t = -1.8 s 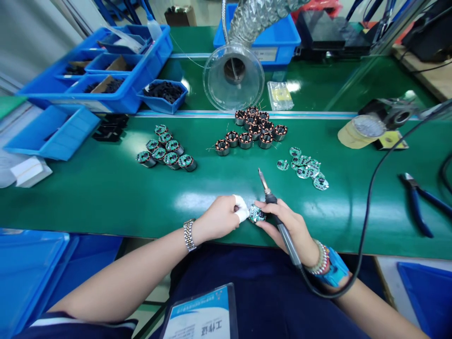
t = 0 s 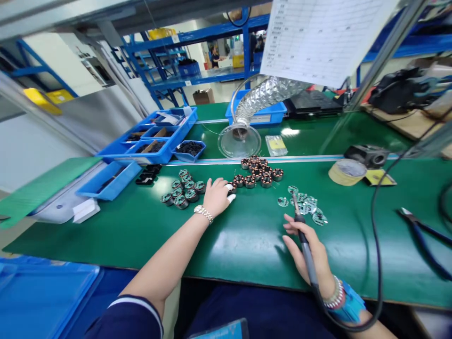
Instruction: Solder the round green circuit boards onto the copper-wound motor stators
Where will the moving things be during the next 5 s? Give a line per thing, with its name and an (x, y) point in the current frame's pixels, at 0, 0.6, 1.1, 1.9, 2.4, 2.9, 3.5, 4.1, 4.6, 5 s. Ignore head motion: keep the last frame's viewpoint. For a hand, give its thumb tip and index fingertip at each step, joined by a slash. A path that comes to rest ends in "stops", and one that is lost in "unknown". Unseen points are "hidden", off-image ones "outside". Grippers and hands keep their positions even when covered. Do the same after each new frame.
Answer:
soldering iron: (304, 242) (331, 220) (319, 251) (278, 260) (279, 266) (279, 264) (273, 263) (315, 281) (321, 291) (317, 291)
copper-wound motor stator: (231, 189) (262, 254) (262, 254) (257, 252) (259, 258) (261, 259) (258, 260) (262, 258) stops
round green circuit board: (319, 218) (321, 216) (300, 248) (260, 251) (260, 257) (262, 258) (259, 260) (264, 257) stops
left hand: (234, 197)/(234, 190) (259, 264)/(267, 250) (251, 265)/(255, 265) (253, 249)/(253, 249) (250, 261)/(251, 264) (258, 258)/(258, 260) (259, 251)/(257, 256) (257, 254)/(255, 255) stops
right hand: (286, 238)/(289, 226) (318, 220)/(321, 206) (301, 245)/(302, 229) (265, 262)/(259, 246) (267, 269)/(260, 257) (265, 269)/(259, 253) (264, 256)/(254, 249) (291, 268)/(280, 250) (292, 278)/(279, 269) (289, 276)/(275, 267)

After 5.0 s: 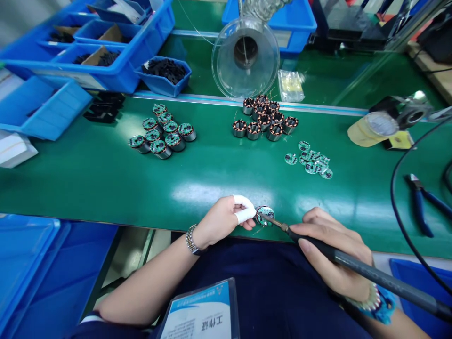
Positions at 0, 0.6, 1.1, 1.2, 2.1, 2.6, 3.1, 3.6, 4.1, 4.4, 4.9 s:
soldering iron: (346, 261) (344, 260) (292, 229) (288, 228) (290, 222) (290, 223) (347, 270) (343, 272) (341, 250) (293, 223) (294, 226)
left hand: (258, 213)/(256, 216) (258, 213)/(255, 216) (257, 213)/(255, 216) (257, 212)/(256, 216) (263, 214)/(263, 215) (256, 216)/(257, 217) (255, 217)/(256, 219) (254, 217)/(256, 219) (254, 217)/(255, 219) (256, 217)/(256, 219) (256, 228)/(258, 225)
right hand: (303, 239)/(290, 231) (305, 240)/(292, 232) (269, 230)/(269, 209) (267, 227)/(266, 207) (269, 222)/(266, 204) (269, 222)/(266, 205) (307, 246)/(293, 233) (301, 246)/(284, 241) (311, 239)/(305, 221) (276, 223)/(266, 209) (269, 228)/(272, 211)

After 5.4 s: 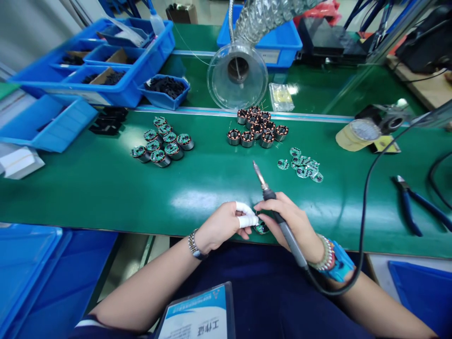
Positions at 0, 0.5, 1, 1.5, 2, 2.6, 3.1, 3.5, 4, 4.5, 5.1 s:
soldering iron: (281, 221) (290, 222) (341, 239) (336, 239) (344, 234) (345, 226) (345, 226) (334, 216) (323, 207) (288, 209) (296, 225)
right hand: (265, 217)/(258, 210) (271, 220)/(268, 212) (306, 232)/(294, 225) (302, 232)/(289, 226) (312, 229)/(302, 220) (314, 221)/(303, 218) (313, 220)/(304, 217) unknown

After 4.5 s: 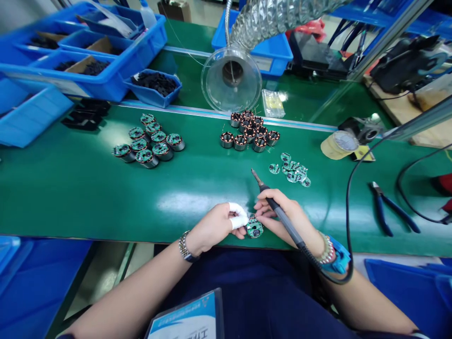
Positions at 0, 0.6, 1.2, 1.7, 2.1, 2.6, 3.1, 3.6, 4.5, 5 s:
soldering iron: (280, 214) (287, 230) (278, 228) (273, 227) (272, 228) (272, 227) (272, 228) (271, 229) (275, 234) (275, 233)
copper-wound motor stator: (254, 228) (255, 228) (255, 219) (251, 219) (252, 218) (251, 218) (252, 217) (252, 218) (251, 222) (250, 223)
round green circuit board: (255, 228) (256, 227) (256, 218) (252, 218) (252, 218) (252, 217) (252, 216) (253, 217) (251, 222) (250, 222)
left hand: (251, 222)/(248, 225) (252, 223)/(248, 227) (253, 222)/(250, 223) (243, 226)/(244, 215) (236, 227)/(243, 224) (243, 221)/(243, 225) (240, 225)/(241, 222) (246, 221)/(243, 228) (238, 230)/(243, 213) (238, 217)/(239, 218)
right hand: (259, 218)/(257, 200) (261, 236)/(267, 214) (260, 226)/(257, 210) (256, 227)/(254, 213) (256, 225)/(253, 212) (256, 226)/(253, 211) (256, 226)/(253, 212) (256, 226)/(253, 214) (258, 231)/(255, 220) (257, 231)/(255, 218)

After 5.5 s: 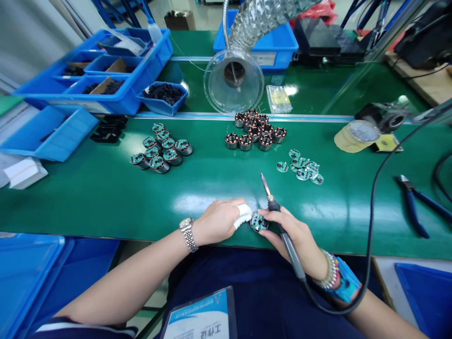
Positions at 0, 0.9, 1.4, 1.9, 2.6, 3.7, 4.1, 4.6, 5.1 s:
soldering iron: (283, 233) (283, 233) (283, 233) (283, 232) (286, 229) (344, 189) (321, 175) (319, 178) (295, 191)
copper-wound motor stator: (258, 222) (258, 222) (258, 223) (257, 222) (259, 222) (185, 158) stops
round green circuit board: (258, 221) (258, 221) (258, 222) (257, 221) (260, 221) (184, 155) stops
copper-wound motor stator: (232, 141) (232, 141) (232, 141) (232, 141) (232, 141) (228, 162) (247, 213) (252, 218) (252, 218)
round green circuit board: hidden hidden hidden hidden hidden hidden (312, 171) (310, 176) (286, 191)
left hand: (246, 218)/(245, 222) (246, 220)/(246, 219) (249, 223)/(246, 231) (241, 225)/(256, 220) (261, 241)/(258, 206) (233, 167)/(232, 166) (245, 222)/(246, 205) (218, 231)/(219, 209) (226, 217)/(222, 198)
right hand: (264, 231)/(261, 218) (264, 231)/(261, 219) (264, 231)/(261, 218) (264, 231)/(262, 219) (264, 232)/(265, 214) (321, 188)/(333, 173) (310, 178)/(308, 162) (306, 183)/(305, 167) (291, 195)/(281, 186)

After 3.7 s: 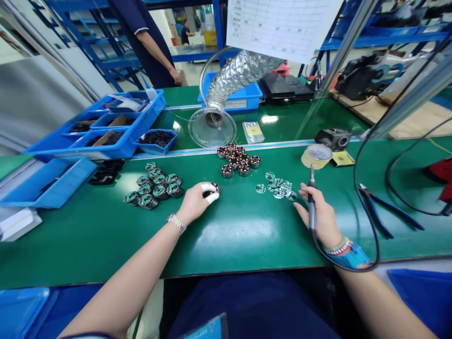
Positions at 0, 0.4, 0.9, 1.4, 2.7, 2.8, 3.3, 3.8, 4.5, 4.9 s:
soldering iron: (311, 202) (293, 192) (291, 195) (272, 209) (261, 247) (260, 249) (252, 252) (252, 254) (254, 248) (243, 247)
copper-wound motor stator: (213, 190) (232, 236) (238, 241) (238, 241) (235, 245) (235, 245) (234, 247) (232, 247) stops
round green circuit board: hidden (286, 189) (284, 194) (266, 210) (242, 241) (241, 242) (233, 245) (232, 246) (232, 247) (229, 249)
left hand: (217, 194)/(217, 193) (231, 246)/(230, 228) (206, 259)/(207, 236) (212, 243)/(209, 225) (233, 263)/(236, 262) (232, 264)/(234, 262) (226, 274)/(235, 269) (221, 245)/(228, 231) (233, 244)/(231, 247) (231, 242)/(229, 247)
right hand: (295, 204)/(300, 189) (285, 195)/(280, 182) (282, 201)/(278, 187) (271, 214)/(260, 206) (249, 251)/(243, 237) (247, 252)/(240, 238) (242, 254)/(231, 246) (241, 256)/(232, 246) (239, 249)/(231, 239) (233, 245)/(224, 241)

